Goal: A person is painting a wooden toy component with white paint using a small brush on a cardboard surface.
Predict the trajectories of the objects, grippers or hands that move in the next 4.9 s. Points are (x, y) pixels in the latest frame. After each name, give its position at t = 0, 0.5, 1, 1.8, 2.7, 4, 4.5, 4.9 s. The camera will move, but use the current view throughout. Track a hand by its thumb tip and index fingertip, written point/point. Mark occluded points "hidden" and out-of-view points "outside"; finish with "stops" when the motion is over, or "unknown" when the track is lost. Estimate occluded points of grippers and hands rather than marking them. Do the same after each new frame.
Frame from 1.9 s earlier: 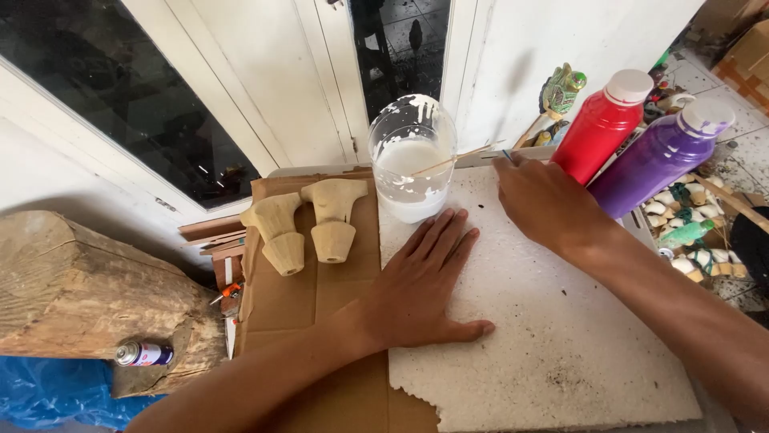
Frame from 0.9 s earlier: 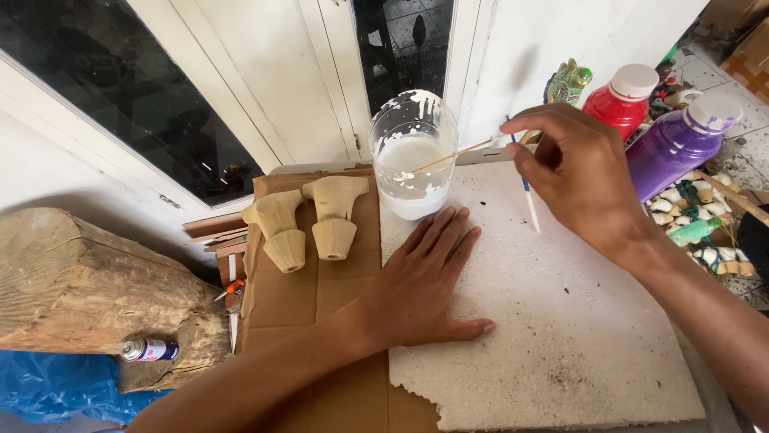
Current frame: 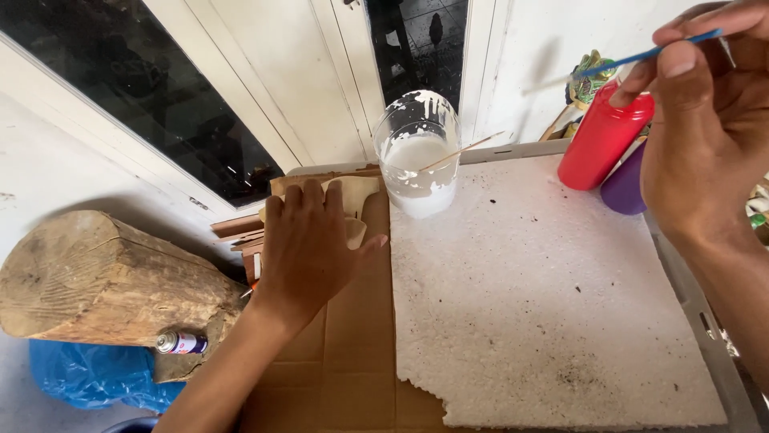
small blue-handled paintbrush: (625, 61) (530, 69) (468, 112) (455, 110) (447, 111) (435, 140) (429, 132) (432, 127)
carved wooden toy torso: (352, 210) (353, 208) (344, 240) (470, 276) (464, 253) (464, 256) (464, 255) (469, 260)
left hand: (384, 238)/(333, 198) (368, 228)/(337, 168) (352, 268)/(329, 198) (465, 331)/(472, 237) (462, 304)/(463, 217) (460, 306)/(465, 217) (468, 303)/(464, 216) (478, 312)/(471, 224)
right hand: (687, 47)/(690, 40) (593, 30)/(616, 20) (496, 81)/(504, 61) (474, 80)/(485, 69) (454, 90)/(459, 83) (435, 119)/(433, 116) (433, 108)/(435, 98) (431, 99)/(438, 90)

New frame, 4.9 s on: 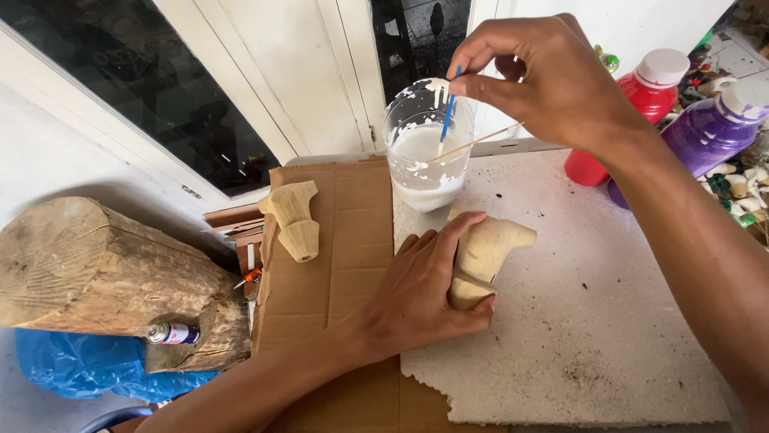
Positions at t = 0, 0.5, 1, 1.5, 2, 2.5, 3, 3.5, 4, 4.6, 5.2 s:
small blue-handled paintbrush: (448, 117) (467, 82) (485, 93) (481, 98) (496, 85) (566, 80) (630, 128) (619, 191) (635, 195) (626, 195) (632, 193)
carved wooden toy torso: (482, 255) (484, 251) (488, 236) stops
left hand: (491, 308)/(485, 218) (491, 301)/(493, 210) (490, 281)/(491, 216) (475, 301)/(494, 220) (492, 298)/(491, 220) (488, 304)/(489, 218) (490, 296)/(483, 215) (492, 296)/(467, 224) (495, 296)/(459, 195) stops
right hand: (449, 87)/(456, 77) (474, 45)/(490, 41) (513, 56)/(512, 45) (498, 61)/(490, 60) (517, 64)/(514, 50) (636, 76)/(638, 68) (728, 129)/(717, 115) (690, 187)/(683, 185) (705, 191)/(697, 183) (693, 192)/(681, 186) (698, 190)/(689, 185)

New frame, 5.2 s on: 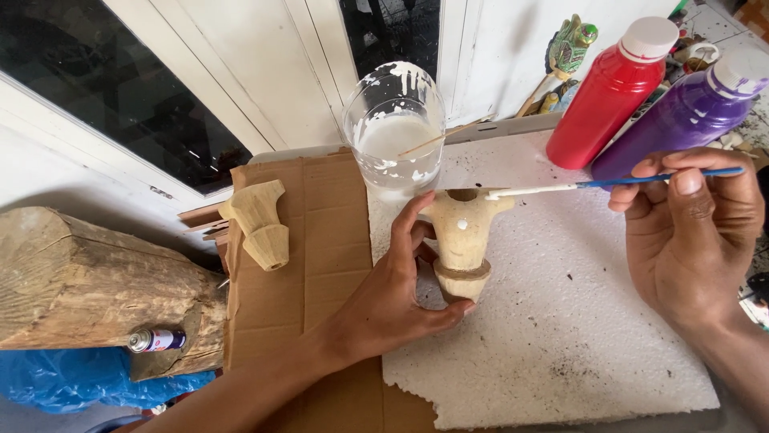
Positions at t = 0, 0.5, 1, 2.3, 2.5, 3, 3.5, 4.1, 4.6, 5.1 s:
small blue-handled paintbrush: (615, 182) (614, 180) (618, 217) (585, 191) (586, 189) (587, 188) (586, 192) (606, 187) (607, 184) (600, 179)
carved wooden toy torso: (463, 242) (462, 242) (452, 241) (446, 253) stops
left hand: (473, 305)/(430, 191) (473, 305)/(431, 191) (465, 308)/(417, 191) (453, 317)/(415, 205) stops
right hand: (685, 177)/(675, 170) (686, 171)/(673, 165) (656, 222)/(644, 216) (624, 190)/(615, 178) (631, 187)/(615, 170) (632, 184)/(612, 166) (630, 195)/(612, 164) (656, 183)/(636, 153) (659, 179)/(640, 147) (647, 173)/(632, 153)

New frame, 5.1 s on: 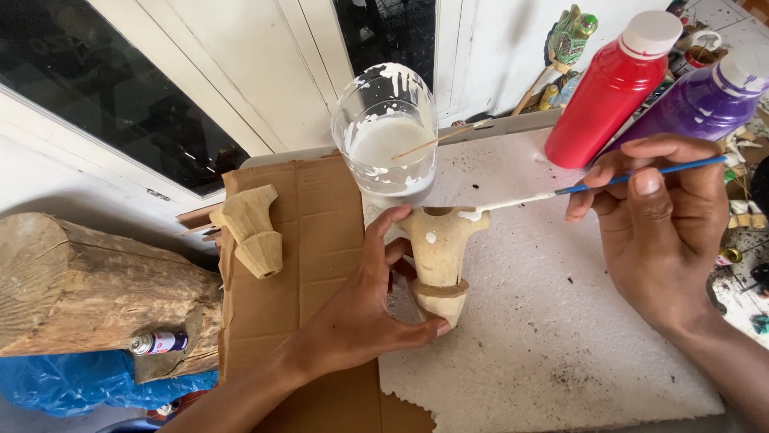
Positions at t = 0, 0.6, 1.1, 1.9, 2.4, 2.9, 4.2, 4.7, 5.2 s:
small blue-handled paintbrush: (600, 184) (594, 184) (587, 188) (602, 182) (581, 183) (582, 181) (596, 199) (591, 199) (600, 191)
right hand: (648, 178)/(632, 156) (639, 179)/(623, 161) (636, 182)/(618, 161) (656, 172)/(640, 147) (626, 178)/(608, 160) (631, 176)/(610, 158) (627, 199)/(625, 186) (624, 198)/(613, 184) (634, 186)/(622, 171)

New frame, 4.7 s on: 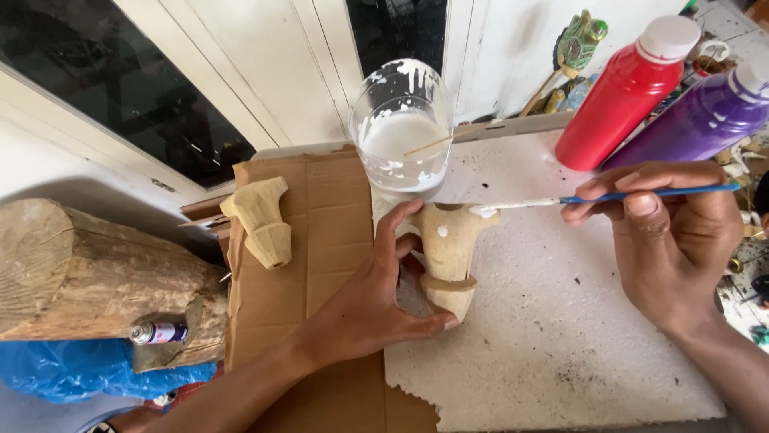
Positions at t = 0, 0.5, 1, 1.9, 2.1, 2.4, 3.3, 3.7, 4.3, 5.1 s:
small blue-handled paintbrush: (606, 197) (615, 189) (618, 186) (602, 191) (595, 192) (604, 190) (604, 206) (608, 203) (600, 209) (601, 208)
right hand: (640, 197)/(628, 184) (650, 185)/(638, 170) (658, 179)/(642, 163) (643, 192)/(628, 168) (633, 192)/(615, 171) (645, 186)/(627, 170) (602, 209)/(607, 190) (611, 200)/(614, 184) (599, 211)/(601, 196) (597, 207)/(601, 194)

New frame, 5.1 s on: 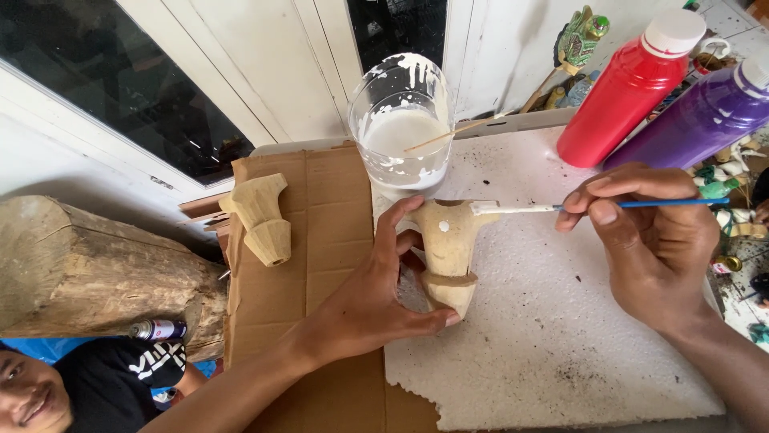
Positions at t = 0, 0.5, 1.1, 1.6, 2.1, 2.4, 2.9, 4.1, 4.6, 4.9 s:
small blue-handled paintbrush: (603, 206) (619, 199) (615, 190) (618, 186) (603, 191) (623, 186) (599, 198) (608, 193) (604, 187) (618, 184)
right hand: (599, 205)/(603, 192) (626, 194)/(630, 179) (617, 191)/(616, 174) (626, 181)/(625, 167) (607, 192)/(603, 171) (631, 182)/(631, 164) (603, 200)/(600, 179) (613, 198)/(613, 175) (606, 190)/(602, 167) (623, 183)/(623, 163)

